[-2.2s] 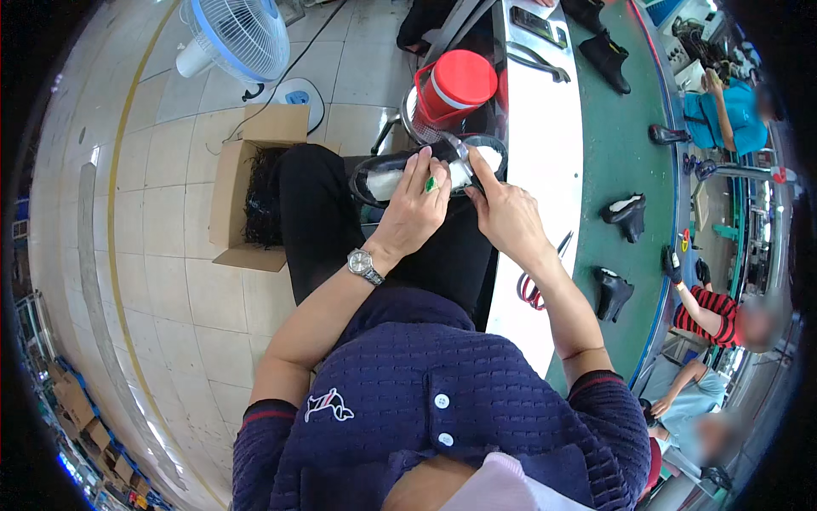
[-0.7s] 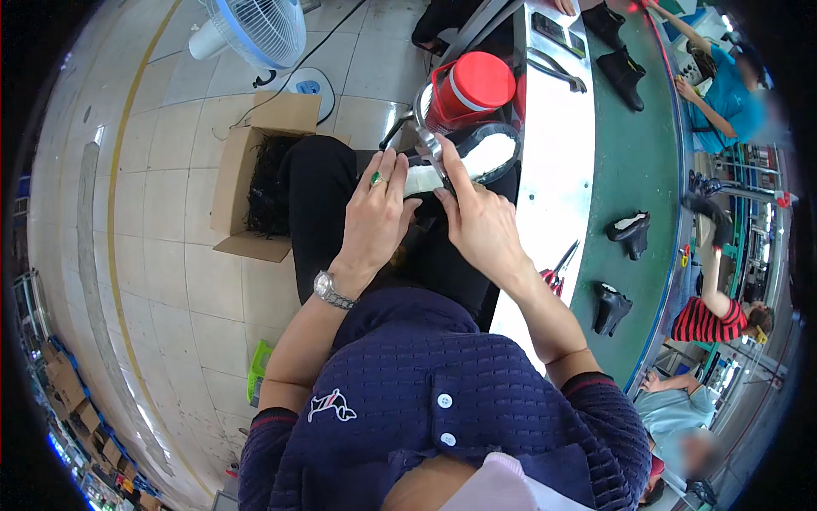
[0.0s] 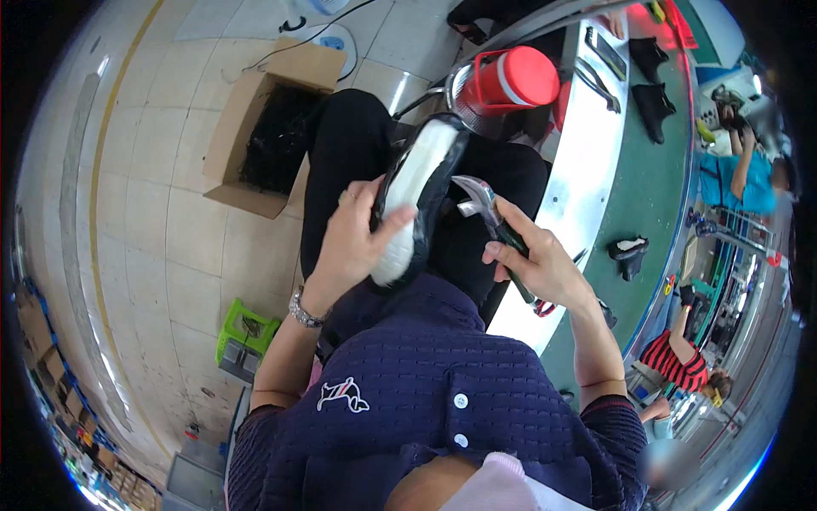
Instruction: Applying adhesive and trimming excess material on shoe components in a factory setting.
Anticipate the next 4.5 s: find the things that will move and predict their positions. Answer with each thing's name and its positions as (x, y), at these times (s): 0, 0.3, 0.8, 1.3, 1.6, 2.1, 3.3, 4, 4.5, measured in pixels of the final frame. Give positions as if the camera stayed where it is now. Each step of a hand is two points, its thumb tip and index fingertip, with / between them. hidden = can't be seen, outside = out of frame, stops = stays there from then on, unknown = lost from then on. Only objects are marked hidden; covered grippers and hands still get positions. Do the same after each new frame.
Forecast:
green-handled lasting pliers: (495, 227) (460, 221) (451, 231) (460, 193) (451, 147) (442, 182) (411, 219) (408, 262) (402, 279)
left hand: (410, 216)/(384, 173) (384, 197)/(380, 195) (400, 209)/(404, 180) (433, 185)/(420, 146) (434, 188)/(422, 150) (432, 204)/(416, 149) (403, 227)/(390, 181) (427, 289)/(427, 259) (427, 287)/(427, 270)
right hand: (496, 245)/(491, 197) (465, 248)/(452, 195) (467, 260)/(436, 210) (490, 219)/(449, 166) (481, 176)/(441, 126) (469, 204)/(432, 156) (450, 234)/(405, 189) (454, 275)/(395, 260) (454, 280)/(397, 262)

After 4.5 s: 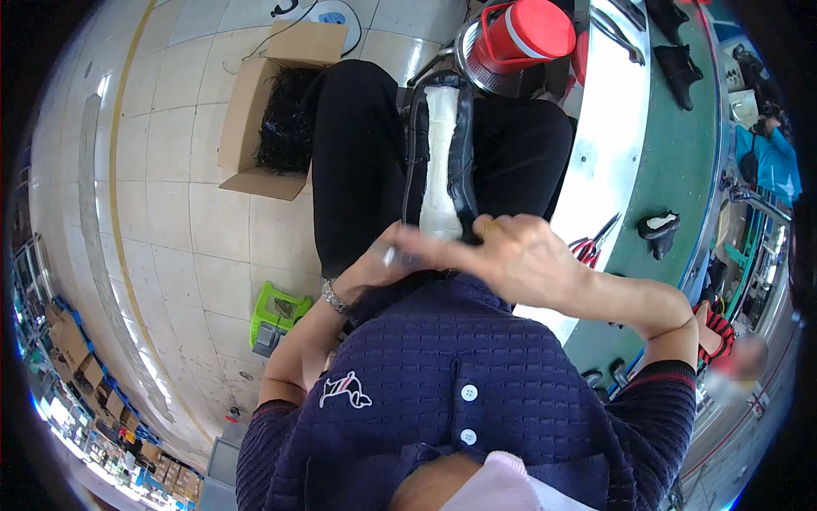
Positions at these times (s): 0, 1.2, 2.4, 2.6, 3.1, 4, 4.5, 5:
black ankle boot with white insole: (439, 166) (492, 141) (651, 273) (634, 307) stops
black ankle boot with white insole: (678, 74) (678, 74) (678, 74) (678, 74) (678, 74) (681, 154) (581, 124) (561, 127)
green-handled lasting pliers: (415, 255) (592, 182) (595, 195) stops
left hand: (447, 261)/(448, 241) (488, 227)/(460, 98) (528, 263)/(541, 216) (516, 243)/(524, 213) (505, 216)/(507, 211) (562, 202)/(575, 143) (545, 212)/(546, 82) (534, 208)/(539, 84)
right hand: (474, 252)/(407, 237) (578, 186)/(598, 167) (640, 283)/(649, 290) (634, 278)/(641, 282) (659, 73)/(674, 74) (726, 140)/(716, 144) (627, 166)/(641, 105) (566, 215)/(605, 151)

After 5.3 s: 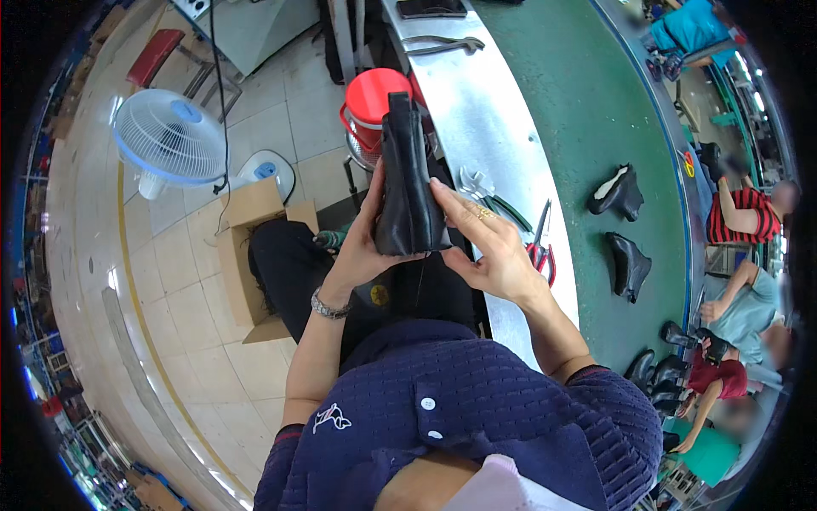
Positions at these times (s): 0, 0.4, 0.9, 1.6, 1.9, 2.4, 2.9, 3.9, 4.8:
black ankle boot with white insole: (408, 183) (484, 111) (498, 110) (493, 95) (433, 104) (297, 292) (341, 282) (349, 280) (350, 278)
green-handled lasting pliers: (490, 201) (490, 201) (490, 201) (490, 201) (490, 201) (486, 192) (369, 233) (341, 237) (298, 215)
left hand: (427, 258)/(379, 158) (482, 179)/(469, 86) (491, 174)/(488, 107) (495, 161)/(470, 78) (458, 185)/(406, 86) (267, 292)/(278, 275) (317, 246)/(311, 233) (310, 234)/(300, 216) (308, 230)/(302, 212)
right hand: (453, 254)/(435, 185) (494, 180)/(508, 122) (512, 142)/(496, 93) (493, 113)/(498, 91) (506, 145)/(504, 118) (496, 211)/(499, 189) (392, 243)/(379, 217) (370, 254)/(344, 213) (339, 231)/(288, 202)

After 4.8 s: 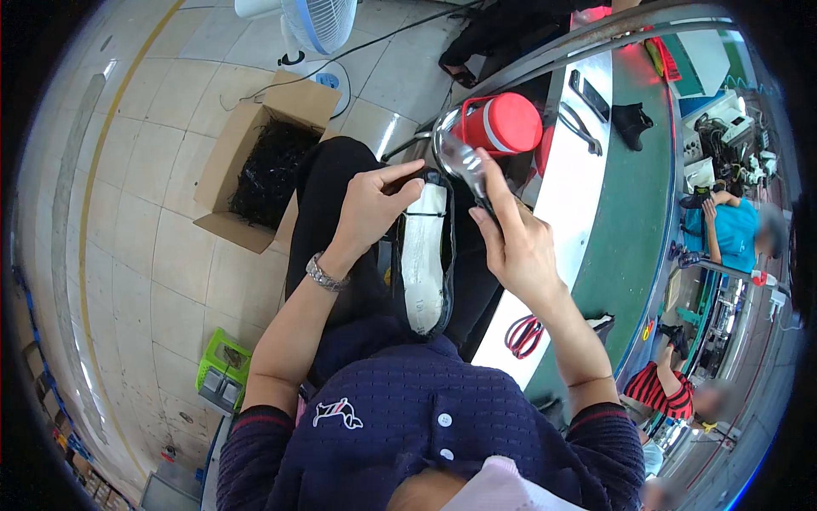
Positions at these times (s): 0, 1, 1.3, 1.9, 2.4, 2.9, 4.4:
black ankle boot with white insole: (423, 255) (410, 254) (410, 255) (418, 256) (419, 259) (425, 254) (468, 212)
green-handled lasting pliers: (475, 181) (541, 260) (539, 267) (539, 267) (539, 267) (539, 267) (518, 242)
red-handled scissors: (527, 332) (527, 332) (530, 330) (466, 300) (526, 304) (544, 313) (554, 315)
left hand: (421, 185)/(422, 164) (416, 189)/(419, 161) (415, 192)/(411, 166) (410, 247)/(384, 202) (434, 227)/(438, 205) (270, 165)/(261, 146) (469, 239)/(495, 192)
right hand: (471, 217)/(472, 161) (535, 277)/(556, 266) (514, 343)/(526, 344) (487, 326)/(450, 331) (506, 319)/(506, 322) (548, 310)/(561, 305) (511, 257)/(518, 218)

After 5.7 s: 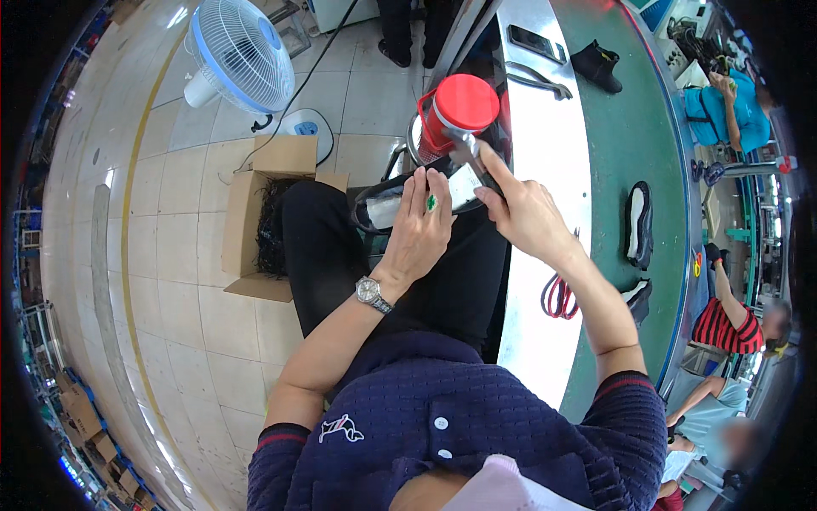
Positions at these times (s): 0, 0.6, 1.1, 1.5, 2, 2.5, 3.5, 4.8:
black ankle boot with white insole: (424, 201) (430, 192) (428, 186) (428, 187) (411, 254) (381, 266) stops
green-handled lasting pliers: (480, 166) (462, 174) (434, 185) (415, 182) (468, 242) (383, 272) (369, 211) (402, 295)
left hand: (451, 217)/(440, 180) (412, 213)/(412, 173) (419, 215)/(414, 184) (398, 229)/(388, 186) (395, 284)/(350, 221) (349, 284)/(348, 278) (377, 253)/(372, 221) (329, 285)/(364, 245)
right hand: (483, 194)/(482, 145) (475, 201)/(463, 150) (456, 207)/(441, 153) (433, 216)/(426, 159) (474, 263)/(466, 227) (416, 296)/(375, 254) (406, 222)/(354, 189) (435, 294)/(371, 296)

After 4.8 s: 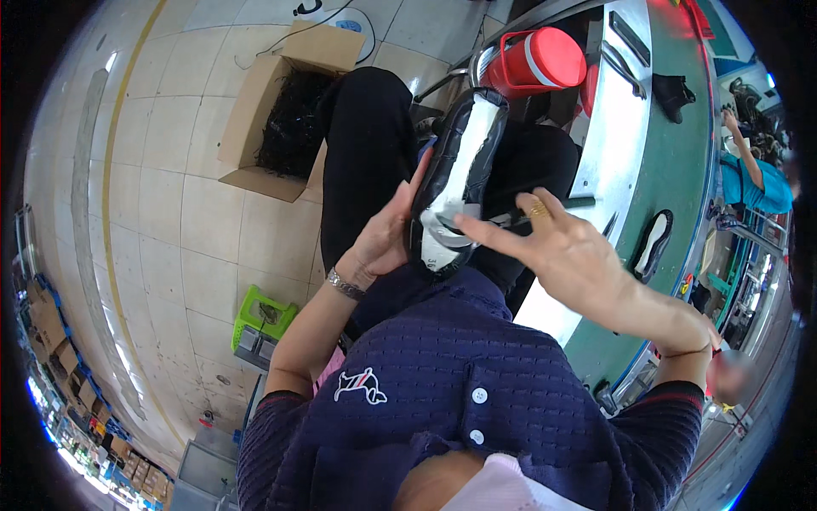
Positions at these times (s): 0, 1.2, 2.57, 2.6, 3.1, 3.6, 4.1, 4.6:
black ankle boot with white insole: (458, 185) (468, 182) (457, 181) (455, 183) (484, 145) (482, 176) (501, 187) (623, 246)
green-handled lasting pliers: (492, 224) (446, 249) (528, 144) (526, 148) (613, 186) (593, 217) (595, 225) (595, 225)
left hand: (406, 190)/(434, 156) (460, 263)/(433, 150) (476, 186)/(459, 146) (475, 186)/(458, 146) (481, 226)/(458, 94) (472, 238)/(460, 121) (487, 253)/(492, 156) (568, 258)/(583, 187)
right hand: (524, 233)/(462, 216) (491, 267)/(427, 233) (527, 171)/(521, 110) (522, 168)/(510, 109) (587, 193)/(614, 161) (590, 219)/(593, 212) (516, 274)/(538, 203) (615, 281)/(630, 276)

